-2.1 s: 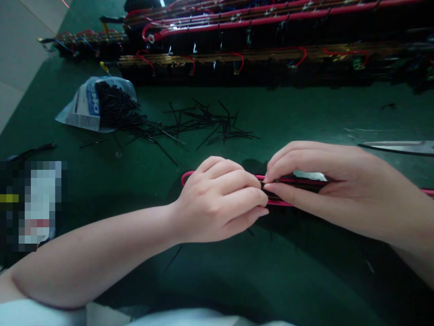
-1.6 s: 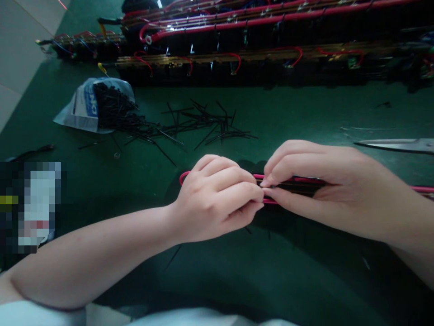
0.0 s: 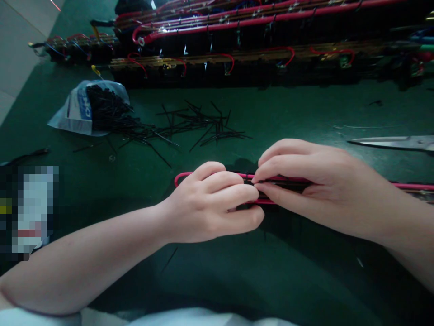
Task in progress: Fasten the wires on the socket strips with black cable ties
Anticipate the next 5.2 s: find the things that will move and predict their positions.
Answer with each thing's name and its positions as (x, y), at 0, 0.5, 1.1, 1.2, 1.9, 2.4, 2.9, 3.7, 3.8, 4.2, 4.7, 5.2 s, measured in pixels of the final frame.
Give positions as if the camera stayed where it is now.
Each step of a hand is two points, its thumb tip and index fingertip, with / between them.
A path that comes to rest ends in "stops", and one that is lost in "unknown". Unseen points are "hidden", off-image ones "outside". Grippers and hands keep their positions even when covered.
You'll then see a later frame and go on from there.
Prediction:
short socket strip with red wire loop: (302, 187) (301, 188) (302, 188) (302, 189) (303, 186) (302, 189) (303, 191) (305, 190) (305, 190) (304, 192) (310, 194) (316, 194)
black cable tie: (252, 182) (250, 185) (248, 184) (249, 185) (252, 181) (251, 190) (262, 192) (262, 193) (262, 192) (260, 193) stops
left hand: (249, 203)/(254, 210) (248, 208)/(250, 210) (245, 205)/(247, 208) (231, 199)/(248, 210) (249, 201)/(252, 211) (257, 202)/(255, 205) (262, 199)/(250, 203) (266, 199)/(249, 199) (265, 198)/(249, 200) (267, 198)/(250, 200) (264, 196)/(247, 197) (263, 197)/(252, 190)
right hand: (261, 182)/(260, 193) (259, 184)/(256, 192) (259, 185)/(255, 195) (259, 185)/(254, 195) (259, 179)/(259, 188) (257, 188)/(257, 197) (263, 184)/(264, 198) (263, 185)/(269, 196) (261, 187)/(268, 197) (263, 183)/(272, 198) (258, 192)/(259, 201) (261, 196)/(260, 207)

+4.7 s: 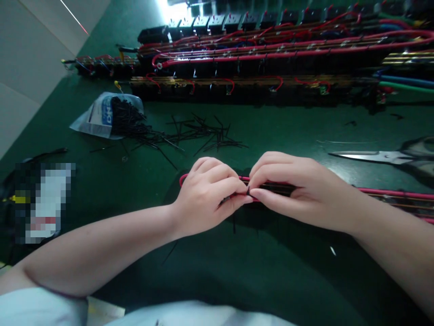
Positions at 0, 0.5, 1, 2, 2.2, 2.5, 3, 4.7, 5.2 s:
short socket strip with red wire loop: (290, 192) (295, 193) (298, 194) (338, 197) (346, 199) (347, 198) (354, 201) (352, 203) (331, 195)
scissors: (397, 158) (397, 158) (397, 158) (397, 158) (397, 158) (397, 158) (397, 158) outside (366, 215)
black cable tie: (248, 192) (250, 191) (256, 196) (249, 204) (247, 201) (245, 200) (245, 199) hidden hidden
left hand: (255, 194)/(241, 195) (254, 195)/(246, 190) (250, 193)/(244, 202) (247, 204)/(244, 214) (245, 201)/(241, 212) (243, 208)/(243, 216) (246, 212)/(242, 217) (249, 206)/(258, 208) (252, 206)/(254, 208)
right hand: (251, 190)/(251, 198) (252, 193)/(252, 203) (261, 192)/(265, 207) (247, 194)/(245, 199) (250, 196)/(245, 199) (250, 195)/(245, 200) (247, 195)/(244, 203) (413, 260)/(383, 216) (349, 236)/(364, 234)

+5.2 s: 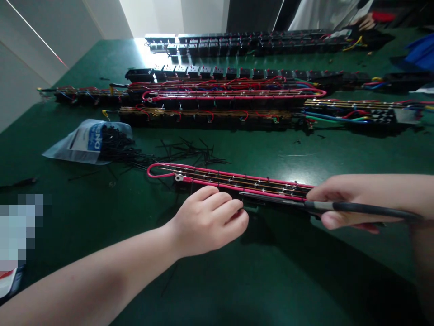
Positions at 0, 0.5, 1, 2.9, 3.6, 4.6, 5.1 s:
short socket strip with red wire loop: (295, 195) (285, 190) (280, 184) (276, 188) (277, 187) (278, 185) (281, 188)
scissors: (319, 206) (301, 205) (305, 194) (292, 209) (291, 207) hidden hidden
left hand: (241, 212)/(243, 214) (234, 203)/(236, 205) (204, 168)/(206, 168) (216, 188)/(223, 186) (223, 195)/(223, 200) (187, 160)/(196, 155) (207, 183)/(217, 175)
right hand: (311, 222)/(322, 222) (286, 223)/(304, 220) (284, 214)/(299, 208) (279, 224)/(292, 221) (278, 221)/(286, 217) unknown

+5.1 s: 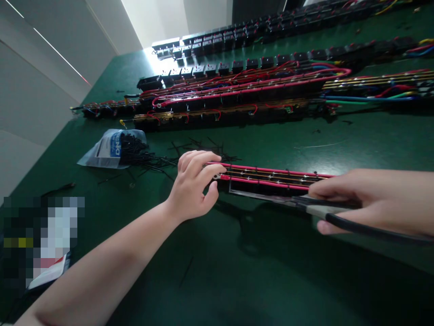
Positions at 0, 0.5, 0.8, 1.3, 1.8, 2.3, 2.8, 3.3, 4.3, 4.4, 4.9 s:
short socket strip with red wire loop: (297, 183) (295, 182) (293, 183) (291, 182) (295, 174) (296, 178) (301, 187) (348, 202) (398, 222) (410, 220) (374, 218)
scissors: hidden (310, 200) (312, 200) (301, 199) (298, 170) (296, 150) (294, 152) (284, 152) stops
left hand: (217, 181)/(226, 173) (231, 191)/(232, 197) (232, 191)/(230, 198) (232, 194)/(227, 201) (221, 181)/(222, 189) (223, 174)/(216, 159) (234, 187)/(217, 168) (234, 187)/(217, 173) (218, 174)/(212, 162) (217, 174)/(211, 162) (211, 178)/(207, 165)

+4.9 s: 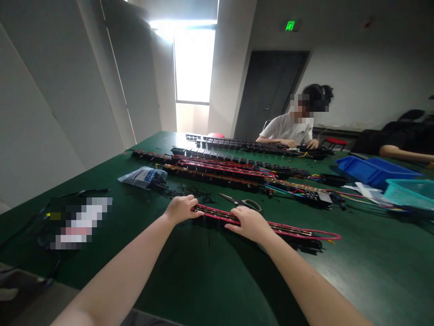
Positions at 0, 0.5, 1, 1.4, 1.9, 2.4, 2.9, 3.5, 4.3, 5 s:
short socket strip with red wire loop: (258, 226) (257, 221) (263, 200) (245, 157) (231, 161) stops
short socket strip with red wire loop: (220, 169) (220, 169) (220, 169) (220, 169) (220, 169) (220, 169) (220, 169) (220, 169) (230, 167) (229, 166)
left hand: (198, 211)/(197, 202) (198, 210)/(196, 203) (199, 196)/(199, 184) (199, 191)/(202, 184) (202, 193)/(204, 189) (208, 201)/(206, 197) (209, 206)/(208, 200) (208, 207)/(207, 201) (222, 174)/(223, 166) (218, 169)/(219, 162)
right hand: (229, 223)/(229, 214) (231, 220)/(233, 212) (240, 203)/(250, 196) (228, 158)/(229, 152) (222, 171)/(222, 163) (232, 188)/(232, 181) (230, 187)/(230, 180) (231, 186)/(232, 179) (229, 187)/(230, 180) (229, 190)/(230, 183)

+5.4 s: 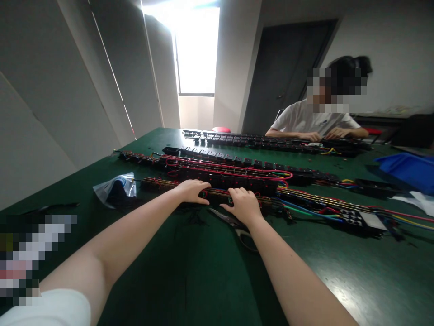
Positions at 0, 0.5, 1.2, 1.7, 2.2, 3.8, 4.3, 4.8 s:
long socket strip with multicoloured wires: (237, 197) (233, 187) (202, 197) (202, 233) (209, 249) (215, 282) (201, 273) hidden
left hand: (206, 197)/(208, 188) (207, 187)/(209, 176) (195, 209)/(204, 187) (205, 245)/(205, 225) (210, 259)/(213, 237) (205, 290)/(220, 251) unknown
right hand: (225, 199)/(227, 190) (235, 190)/(238, 179) (275, 209)/(281, 188) (307, 220)/(307, 211) (344, 227)/(348, 216) (343, 228)/(340, 218) (341, 226)/(344, 217) unknown

